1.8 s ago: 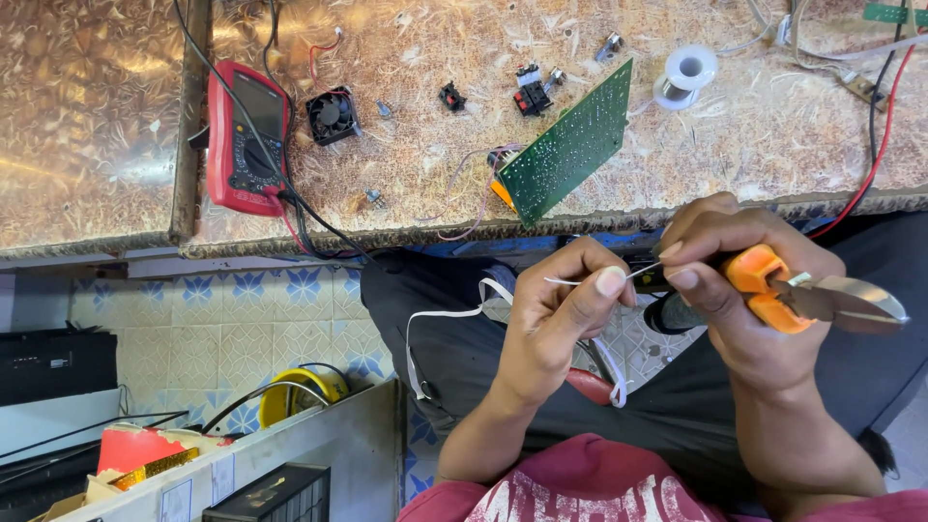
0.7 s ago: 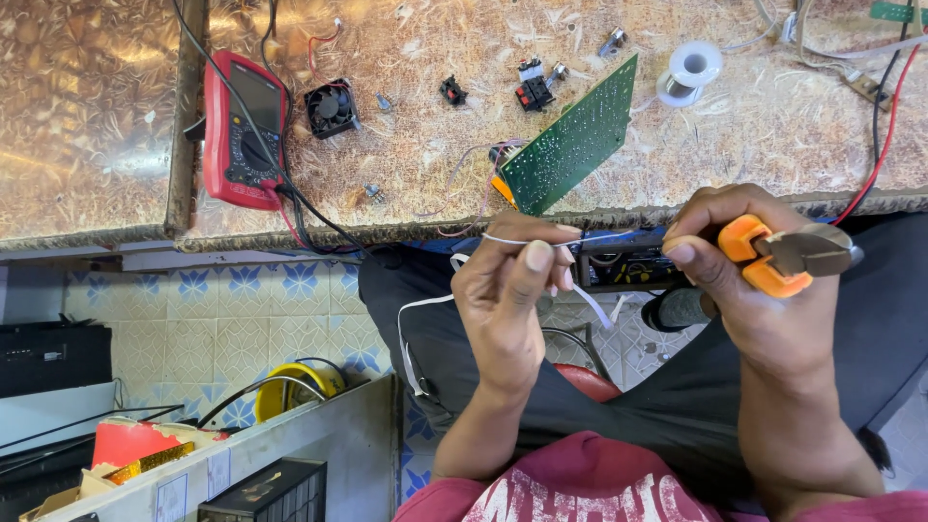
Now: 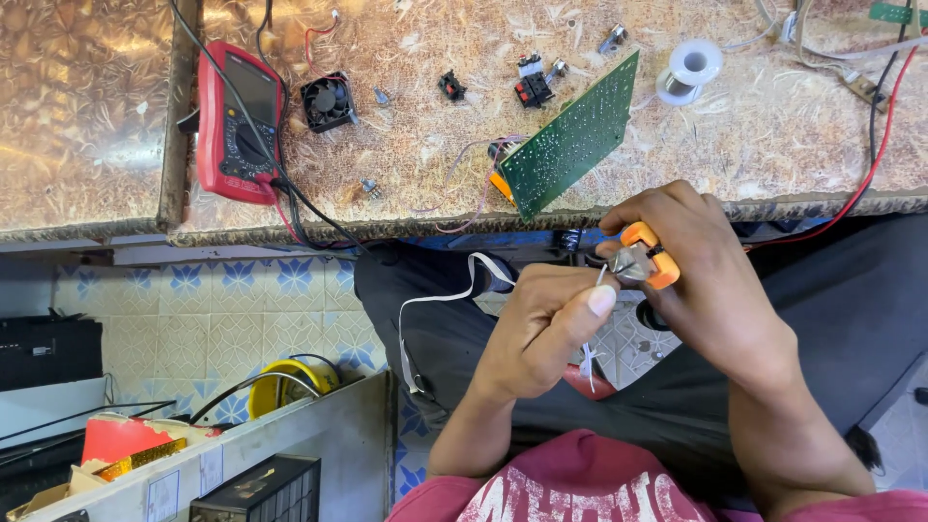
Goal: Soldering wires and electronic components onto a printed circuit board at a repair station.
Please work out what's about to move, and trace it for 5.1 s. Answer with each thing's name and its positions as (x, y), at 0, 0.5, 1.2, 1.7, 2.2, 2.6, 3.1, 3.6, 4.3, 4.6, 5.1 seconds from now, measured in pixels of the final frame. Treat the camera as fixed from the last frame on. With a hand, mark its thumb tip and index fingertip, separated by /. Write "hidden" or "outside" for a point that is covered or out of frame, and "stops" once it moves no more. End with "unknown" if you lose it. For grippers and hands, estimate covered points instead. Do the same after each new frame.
orange-handled cutting pliers: (648, 258) (651, 267) (675, 242) (671, 242) (681, 247) (666, 247) (635, 266) (668, 239) (779, 173) (815, 104) (793, 144)
white two-strand wire: (597, 283) (608, 302) (614, 300) (619, 286) (621, 289) (598, 289) (603, 308) (582, 329) (583, 274) (574, 266) (566, 272)
left hand: (604, 293)/(569, 333) (619, 307)/(576, 332) (620, 271)/(618, 281) (619, 281)/(620, 294) (621, 279)/(620, 292) (594, 292)/(627, 304) (609, 302)/(619, 325) (592, 316)/(589, 343) (572, 261)/(603, 276) (560, 257)/(593, 257) (556, 266)/(578, 258)
right hand: (607, 250)/(607, 236) (626, 254)/(616, 257) (624, 202)/(676, 225) (636, 193)/(662, 206) (625, 197)/(684, 226) (613, 202)/(665, 230) (571, 255)/(598, 266) (617, 238)/(628, 260) (710, 157)/(742, 136) (783, 140)/(836, 81) (674, 233)/(684, 182)

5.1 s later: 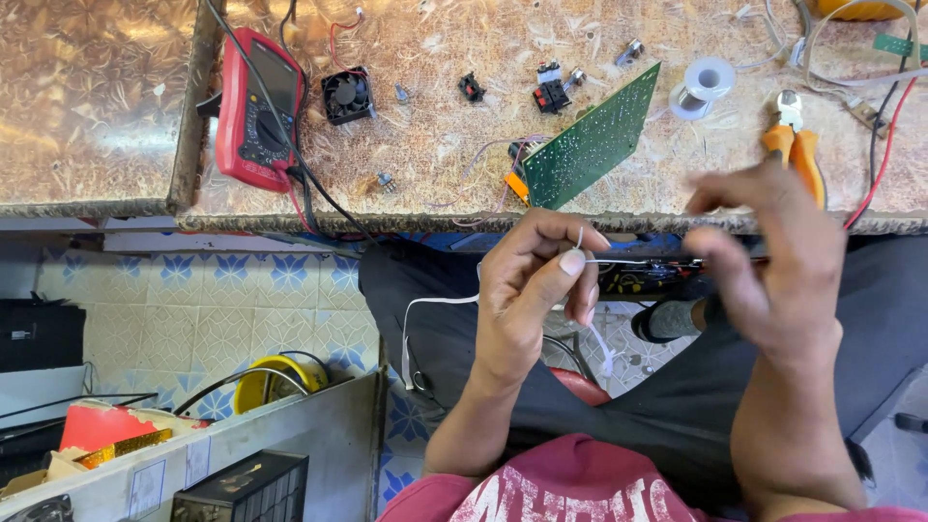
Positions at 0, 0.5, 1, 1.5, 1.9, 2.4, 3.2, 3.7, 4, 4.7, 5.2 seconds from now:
white two-strand wire: (587, 262) (603, 266) (605, 262) (607, 261) (610, 268) (610, 263) (607, 267) (607, 266) (607, 268) (601, 265) (632, 320)
left hand: (578, 256)/(599, 251) (591, 259)/(606, 252) (595, 255)/(609, 249) (600, 255)/(615, 246) (628, 258)/(623, 270) (630, 247)/(622, 266) (620, 252)/(614, 271) (619, 248)/(610, 267) (621, 251)/(613, 272) (600, 241)/(639, 252) (648, 314)/(626, 364)
right hand: (690, 233)/(700, 186) (647, 259)/(654, 253) (653, 262)/(656, 262) (654, 260)/(658, 262) (653, 260)/(650, 255) (650, 259)/(646, 251) (641, 256)/(635, 250) (684, 254)/(657, 263) (636, 258)/(640, 251) (690, 246)/(679, 276) (664, 314)/(642, 278)

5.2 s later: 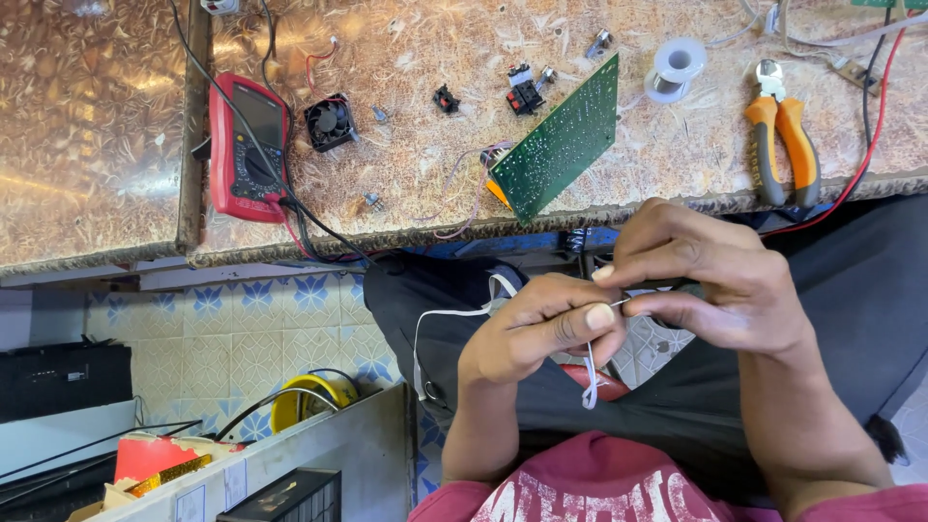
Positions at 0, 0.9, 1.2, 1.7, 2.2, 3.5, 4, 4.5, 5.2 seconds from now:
white two-strand wire: (597, 319) (596, 272) (590, 272) (579, 289) (585, 284) (367, 325) (310, 315) (298, 369) (684, 356)
left hand: (609, 313)/(600, 363) (601, 263)/(614, 267) (592, 257)/(603, 268) (584, 265)/(591, 292) (591, 266)/(599, 289) (347, 302)/(380, 306) (299, 293)/(322, 301) (274, 362)/(303, 356) (687, 329)/(684, 351)
right hand: (632, 310)/(607, 276) (638, 256)/(632, 248) (652, 235)/(640, 253) (624, 260)/(603, 258) (624, 263)/(616, 258) unknown

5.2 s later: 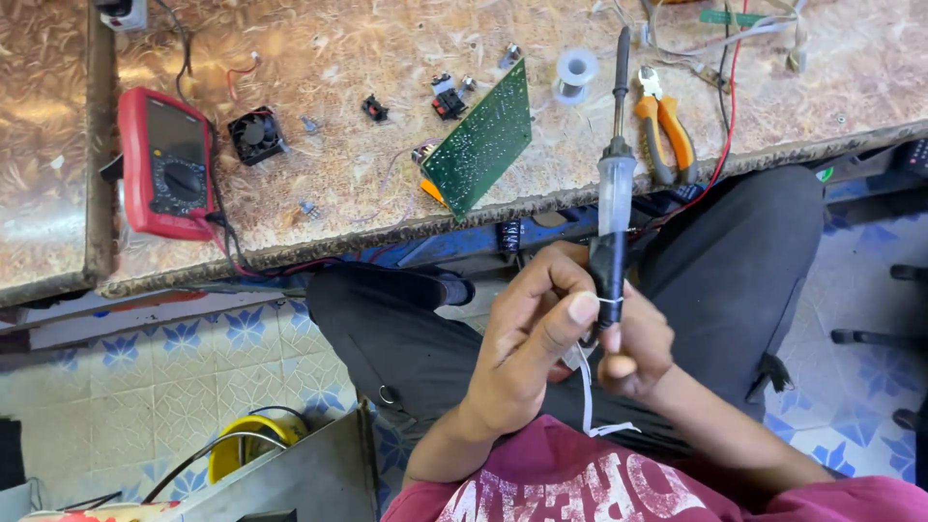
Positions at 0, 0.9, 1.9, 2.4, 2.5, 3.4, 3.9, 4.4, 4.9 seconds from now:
white two-strand wire: (587, 326) (575, 203) (570, 170) (565, 179) (565, 179) (586, 203) (609, 194) (614, 201) (613, 205)
soldering iron: (615, 196) (595, 36) (606, 94) (604, 92) (605, 91) (717, 91) (690, 153) (696, 156) (686, 156)
white solder spool: (574, 75) (570, 79) (580, 136) (580, 135) (579, 134) (587, 134) stops
left hand: (585, 302)/(589, 323) (573, 165)/(569, 185) (572, 174)/(567, 167) (580, 181)/(576, 183) (580, 183)/(577, 184) (592, 180)/(591, 199) (601, 186)/(605, 200) (608, 199)/(613, 200) (608, 207)/(611, 199)
right hand: (620, 357)/(624, 337) (562, 93)/(576, 57) (587, 150)/(588, 109) (582, 145)/(585, 107) (578, 145)/(585, 105) (688, 148)/(697, 116) (628, 206)/(651, 194) stops

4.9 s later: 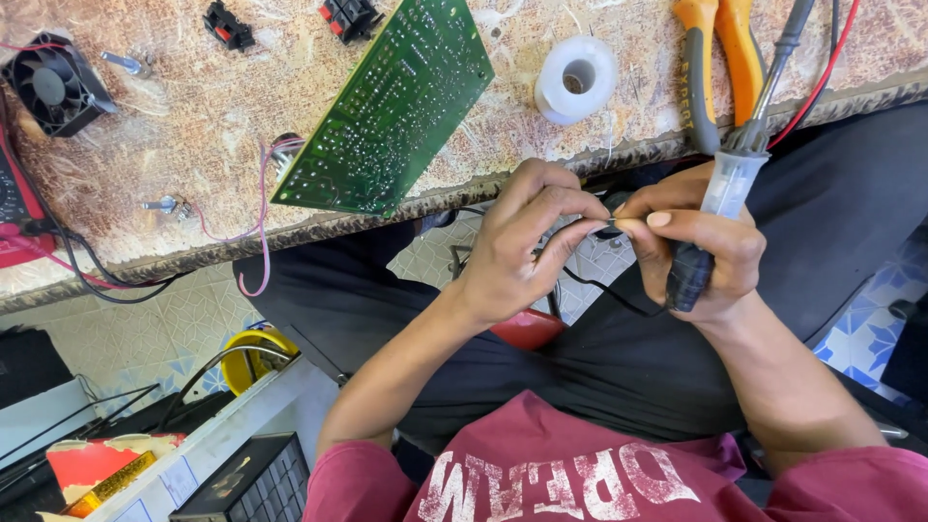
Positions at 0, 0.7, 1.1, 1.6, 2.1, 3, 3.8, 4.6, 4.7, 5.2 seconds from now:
white two-strand wire: (605, 222) (605, 233) (597, 260) (620, 244) (598, 254) (623, 236) (595, 180) (585, 172) stops
soldering iron: (741, 154) (775, 151) (769, 209) (765, 189) (769, 204) (783, 164) (815, 269) (698, 289) (699, 285) (691, 281)
left hand: (598, 218)/(603, 208) (601, 232)/(607, 238) (603, 244)/(614, 259) (613, 246)/(615, 236) (602, 243)/(606, 243) (611, 247)/(613, 232) (582, 178)/(582, 177) (573, 175)/(576, 166) (572, 174)/(574, 169) (569, 175)/(571, 172)
right hand: (631, 228)/(662, 224) (658, 227)/(677, 218) (633, 247)/(671, 260) (656, 240)/(668, 248) (628, 246)/(664, 254) (664, 223)/(665, 229) (860, 347)/(836, 307) (694, 321)/(703, 311) (695, 318)/(703, 311) (688, 318)/(693, 305)

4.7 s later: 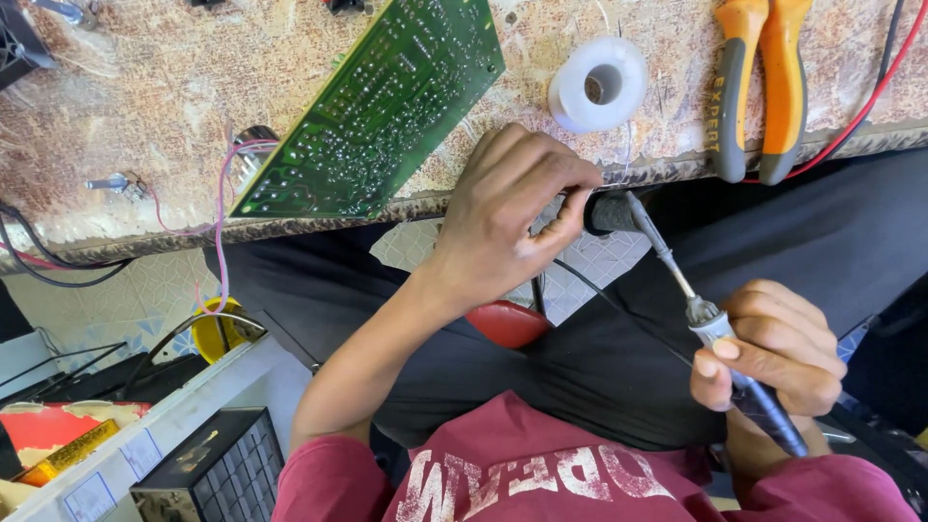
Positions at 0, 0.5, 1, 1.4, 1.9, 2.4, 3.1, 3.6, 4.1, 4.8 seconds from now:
white two-strand wire: (600, 188) (598, 191) (600, 190) (600, 189) (601, 189) (602, 189) (601, 190) (601, 189) (580, 201) (545, 201)
soldering iron: (708, 320) (699, 315) (699, 315) (701, 314) (700, 312) (699, 312) (699, 312) (707, 313) (746, 306) (749, 307)
left hand: (586, 188)/(590, 185) (583, 190)/(587, 189) (583, 188)/(589, 189) (588, 191)/(591, 185) (589, 191)/(592, 182) (589, 192)/(592, 185) (590, 193)/(592, 186) (590, 193)/(591, 187) (570, 197)/(581, 194) (525, 190)/(578, 157)
right hand: (702, 358)/(708, 347) (693, 355)/(698, 339) (693, 355)/(699, 339) (697, 352)/(701, 341) (695, 350)/(703, 339) (694, 349)/(701, 338) (695, 349)/(701, 342) (705, 351)/(712, 343) (749, 350)/(767, 332) (748, 347)/(765, 327)

